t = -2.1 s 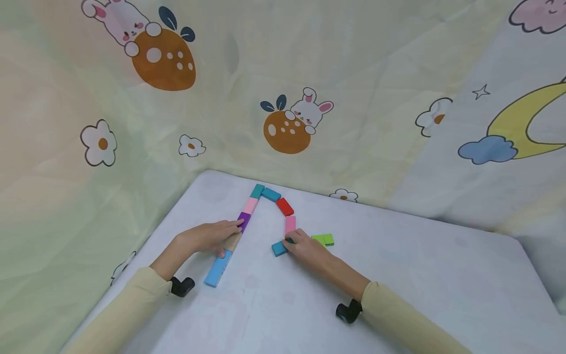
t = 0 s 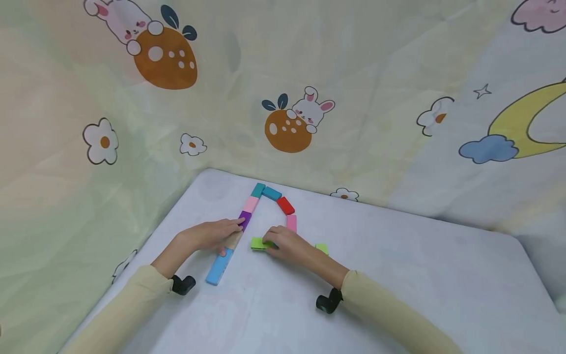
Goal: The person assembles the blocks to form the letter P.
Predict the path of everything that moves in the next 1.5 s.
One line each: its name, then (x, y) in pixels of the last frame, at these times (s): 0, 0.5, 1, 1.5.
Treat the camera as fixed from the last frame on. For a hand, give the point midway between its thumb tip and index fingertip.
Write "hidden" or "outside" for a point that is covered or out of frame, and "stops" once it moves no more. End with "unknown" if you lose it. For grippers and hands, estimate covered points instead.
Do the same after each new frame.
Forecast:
small lime green square block: (322, 249) (322, 249) (321, 254) (275, 241)
right hand: (265, 250) (268, 249) (320, 261) (275, 247)

